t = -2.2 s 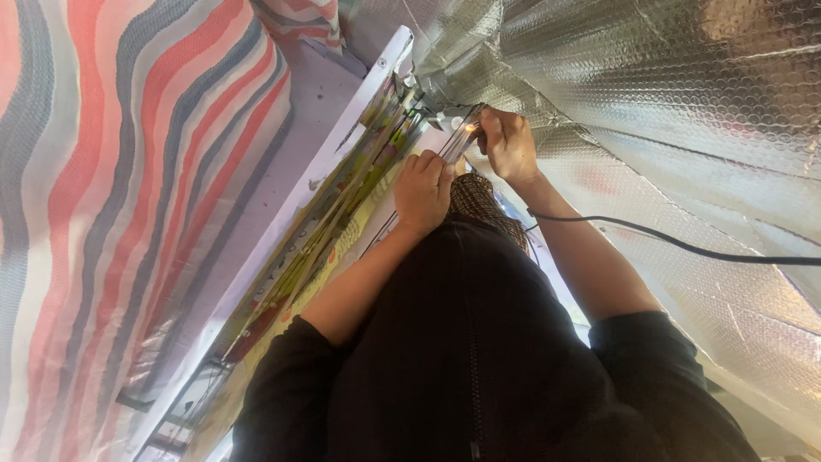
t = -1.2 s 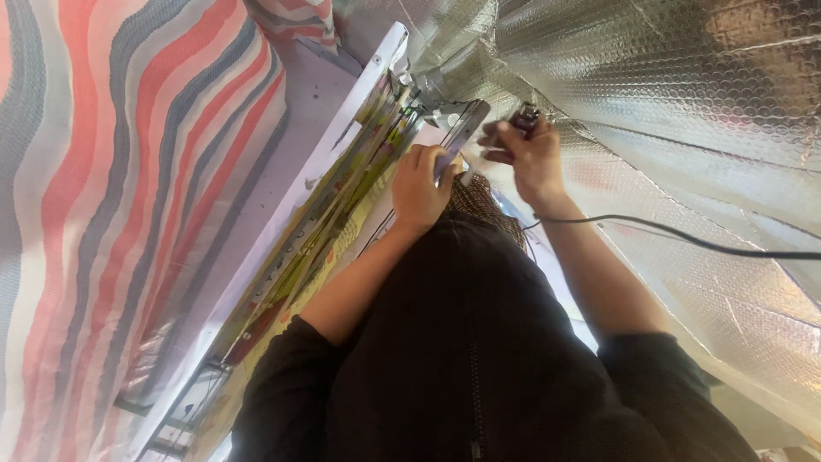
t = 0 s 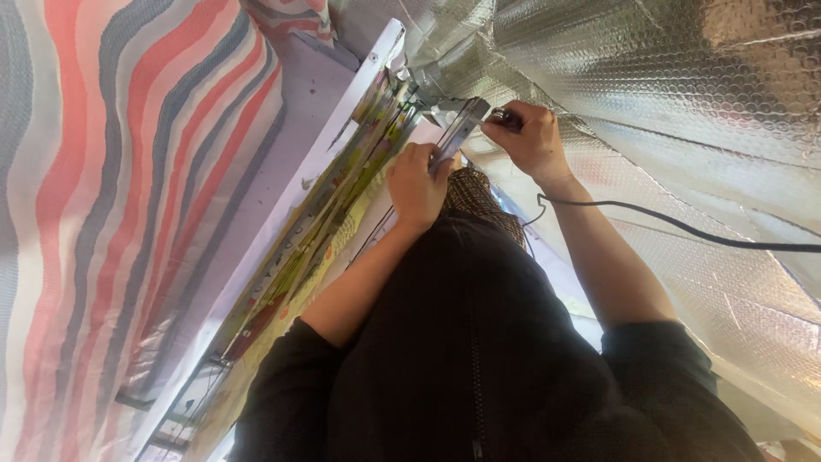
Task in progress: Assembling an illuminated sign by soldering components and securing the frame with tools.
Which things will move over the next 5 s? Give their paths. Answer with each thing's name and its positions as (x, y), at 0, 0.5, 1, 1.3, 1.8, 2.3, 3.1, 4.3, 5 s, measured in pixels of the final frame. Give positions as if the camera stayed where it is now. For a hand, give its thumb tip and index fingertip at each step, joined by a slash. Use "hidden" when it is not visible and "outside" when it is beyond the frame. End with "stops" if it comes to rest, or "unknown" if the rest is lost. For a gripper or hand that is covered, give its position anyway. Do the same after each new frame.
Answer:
purple lighter: (505, 119) (503, 121) (485, 127) (483, 132) (468, 138) (457, 123) (451, 130) (514, 31) (479, 143)
translucent hot glue stick: hidden hidden hidden hidden (551, 123) (544, 104) (528, 86) (500, 36) (466, 147)
left hand: (453, 160)/(438, 151) (453, 164)/(435, 160) (455, 158)/(453, 158) (451, 155)/(455, 160) (448, 156)/(453, 159) (445, 158)/(449, 153) (443, 156)/(447, 151) (443, 150)/(442, 147) (448, 152)/(446, 158)
right hand: (484, 129)/(492, 123) (483, 131)/(491, 124) (471, 139)/(478, 125) (475, 141)/(478, 130) (477, 121)/(477, 130) (460, 125)/(485, 122) (462, 103)/(461, 113) (484, 59)/(492, 22) (457, 149)/(460, 137)

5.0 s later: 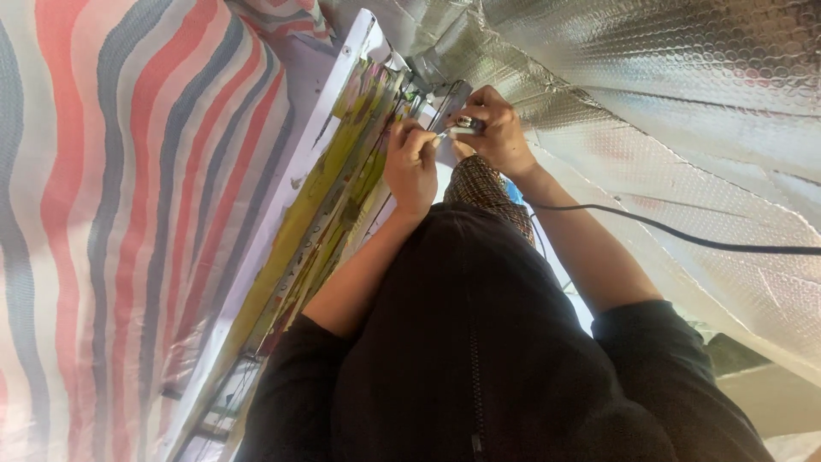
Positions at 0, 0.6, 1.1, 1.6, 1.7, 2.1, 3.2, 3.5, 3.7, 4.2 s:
purple lighter: (471, 124) (464, 126) (472, 117) (469, 128) (471, 123) (476, 123) (514, 137) (512, 136) (510, 136) (507, 127)
translucent hot glue stick: (458, 131) (454, 134) (468, 116) (474, 125) (478, 120) (479, 119) (524, 130) (523, 130) (518, 130) (492, 165)
metal-framed sign panel with printed banner: (372, 234) (369, 235) (367, 240) (369, 258) (368, 258) (369, 259) (353, 259) stops
right hand: (448, 133)/(450, 121) (440, 127)/(451, 122) (453, 119)/(474, 94) (437, 130)/(459, 135) (441, 124)/(461, 129) (435, 127)/(465, 132) (499, 123)/(505, 138) (500, 124)/(506, 138) (494, 129)/(501, 140) (492, 130)/(483, 118)

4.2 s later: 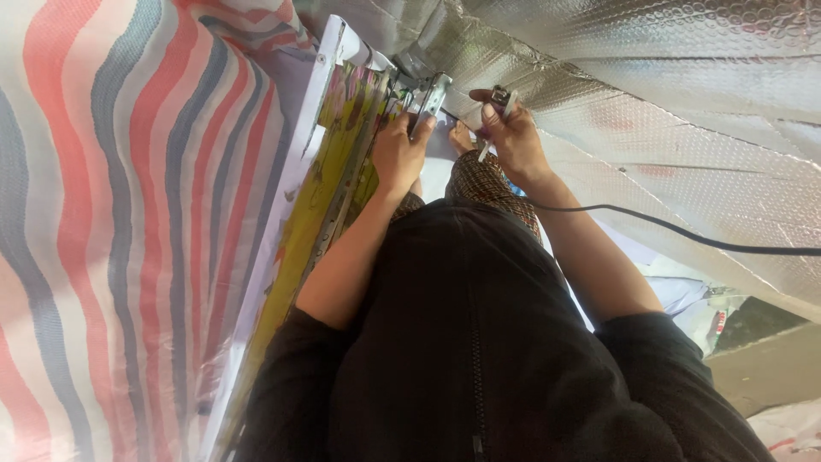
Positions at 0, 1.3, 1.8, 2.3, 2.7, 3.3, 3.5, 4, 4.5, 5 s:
purple lighter: (499, 104) (448, 110) (442, 120) (438, 104) (436, 105) (448, 96) (444, 109) (452, 108) (455, 118) (546, 98)
translucent hot glue stick: (488, 145) (450, 117) (440, 128) (444, 115) (441, 115) (453, 107) (445, 121) (452, 118) (457, 124) (574, 95)
metal-framed sign panel with printed banner: (359, 250) (372, 245) (377, 240) (378, 242) (380, 242) (381, 241) (382, 242) (384, 243) (390, 240) (386, 256)
left hand: (435, 122)/(425, 130) (421, 119)/(430, 123) (421, 117)/(430, 121) (422, 117)/(432, 118) (424, 118)/(434, 119) (422, 117)/(431, 122) (432, 113)/(436, 123) (434, 111)/(438, 134) (441, 114)/(450, 121) (450, 132)/(443, 136)
right hand: (483, 109)/(473, 97) (441, 105)/(439, 104) (428, 112)/(434, 110) (430, 101)/(434, 97) (426, 100)/(430, 99) (440, 92)/(437, 94) (438, 113)/(437, 103) (442, 97)/(444, 103) (449, 114)/(449, 111) (535, 100)/(546, 96)

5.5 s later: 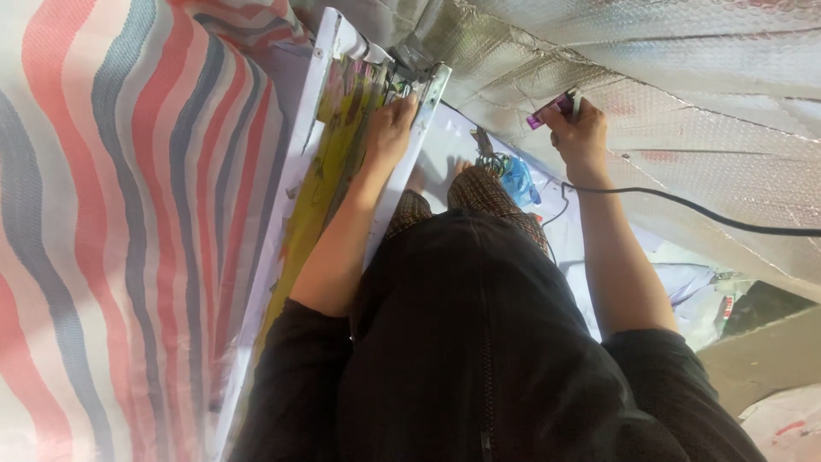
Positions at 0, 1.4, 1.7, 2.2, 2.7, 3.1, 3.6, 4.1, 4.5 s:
purple lighter: (550, 110) (546, 146) (550, 149) (508, 65) outside outside (456, 163) (426, 248) (398, 291)
translucent hot glue stick: (576, 104) (558, 133) (558, 139) (548, 63) outside outside (475, 126) (436, 240) (406, 282)
translucent hot glue stick: hidden hidden hidden hidden (378, 236) (370, 264) hidden hidden hidden
metal-framed sign panel with printed banner: (366, 254) (298, 313) (301, 303) (330, 289) (353, 280) (354, 293) (346, 303) stops
left hand: (412, 100)/(418, 116) (386, 80)/(379, 84) (391, 63)/(391, 79) (355, 164)/(350, 158) (375, 213)/(371, 208) (365, 241)/(360, 243) (484, 204)/(461, 189) (450, 258)/(428, 238) (418, 305)/(395, 287)
right hand: (544, 109)/(553, 120) (539, 150)/(547, 150) (543, 153)/(550, 152) (491, 74)/(507, 72) outside outside (462, 178)/(455, 168) (435, 259)/(432, 249) (405, 298)/(412, 291)

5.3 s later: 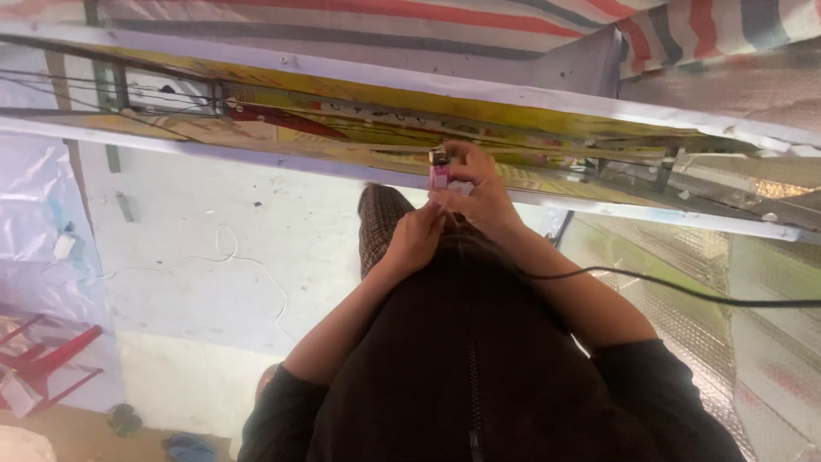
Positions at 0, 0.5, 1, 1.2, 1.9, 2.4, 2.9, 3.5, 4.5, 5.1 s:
purple lighter: (439, 172) (578, 121) (527, 137) (485, 141) (466, 178) (474, 176) (474, 182) stops
translucent hot glue stick: (456, 207) (445, 187) (424, 194) (417, 200) (426, 195) (442, 193) (449, 190) (448, 196) stops
left hand: (446, 217)/(443, 216) (431, 209)/(435, 200) (416, 214)/(422, 203) (413, 219)/(417, 207) (419, 213)/(420, 203) (429, 211)/(436, 205) (430, 210)/(440, 211) (431, 210)/(441, 207) stops
right hand: (430, 199)/(437, 189) (539, 146)/(543, 131) (483, 162)/(485, 140) (466, 157)/(453, 144) (465, 145)/(453, 178) (472, 146)/(459, 181) (468, 160)/(466, 190) (470, 158)/(462, 185) (471, 160)/(464, 189) (473, 161)/(467, 192)

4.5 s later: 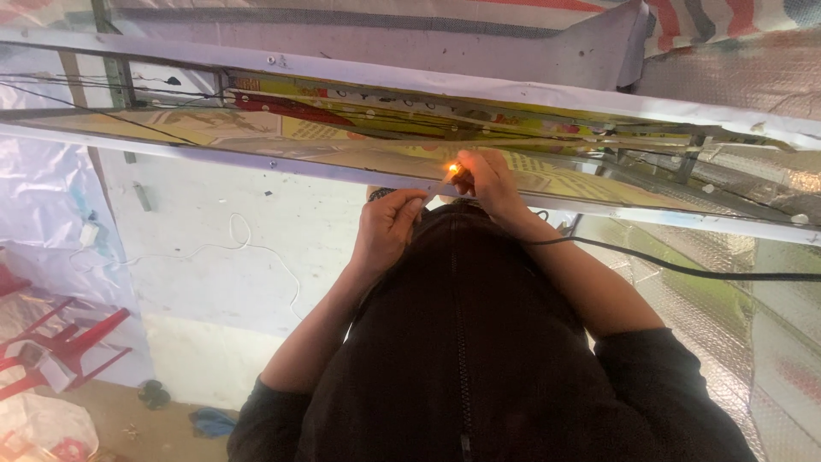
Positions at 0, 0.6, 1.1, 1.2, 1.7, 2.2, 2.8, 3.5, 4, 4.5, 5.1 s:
purple lighter: (462, 178) (465, 179) (475, 170) (494, 153) (507, 178) (558, 164) (504, 203) (494, 196) (496, 202) (499, 193) (520, 182)
translucent hot glue stick: (435, 190) (438, 190) (435, 186) (427, 175) (475, 148) (530, 144) hidden hidden hidden hidden hidden
translucent hot glue stick: hidden hidden hidden hidden (458, 223) (443, 204) hidden hidden hidden hidden hidden
left hand: (416, 201)/(427, 198) (417, 202)/(431, 199) (415, 198)/(429, 194) (410, 189)/(424, 180) (465, 181)/(451, 156) (447, 196)/(442, 190) (442, 190)/(436, 203) (446, 191)/(436, 202) (447, 190)/(435, 202) (448, 191)/(436, 200) (451, 192)/(439, 196)
right hand: (461, 151)/(452, 181) (463, 152)/(456, 185) (478, 142)/(465, 167) (479, 147)/(479, 140) (475, 168)/(475, 167) (533, 160)/(537, 144) (513, 204)/(508, 191) (492, 187)/(500, 197) (510, 195)/(505, 193) (510, 200)/(521, 197) (533, 183)/(545, 190)

